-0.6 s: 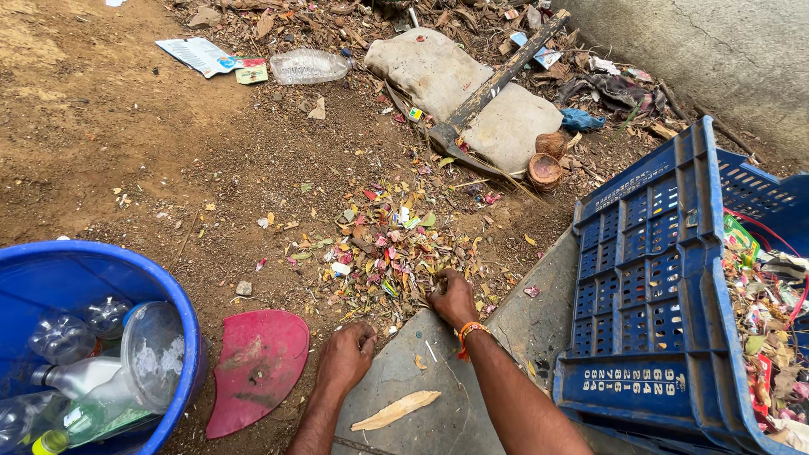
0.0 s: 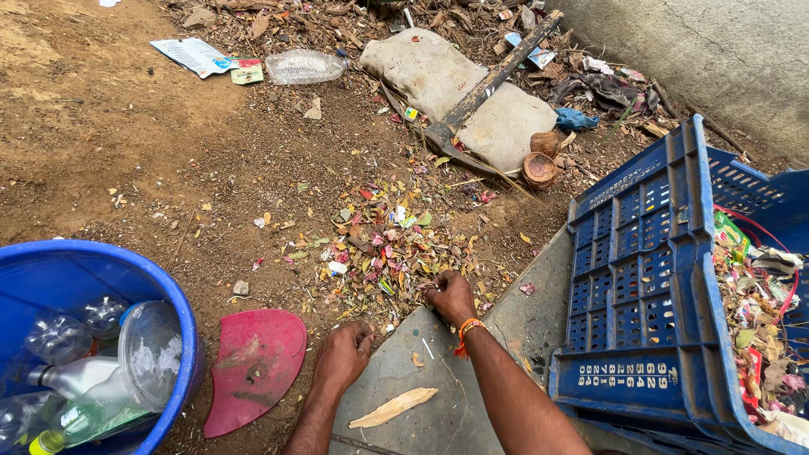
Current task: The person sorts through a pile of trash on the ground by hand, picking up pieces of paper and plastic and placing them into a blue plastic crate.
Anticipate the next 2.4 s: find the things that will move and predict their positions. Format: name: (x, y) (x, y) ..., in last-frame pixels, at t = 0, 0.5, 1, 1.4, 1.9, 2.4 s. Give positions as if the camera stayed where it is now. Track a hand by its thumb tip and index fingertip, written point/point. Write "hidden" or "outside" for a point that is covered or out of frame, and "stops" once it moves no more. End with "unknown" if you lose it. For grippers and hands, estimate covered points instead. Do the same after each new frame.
small wrapper scraps: (434, 284) (472, 268) (716, 210) hidden hidden hidden
right hand: (426, 293)/(436, 283) (474, 268)/(475, 264) (736, 214)/(742, 207) outside (556, 280)/(554, 272) (433, 303)/(434, 284)

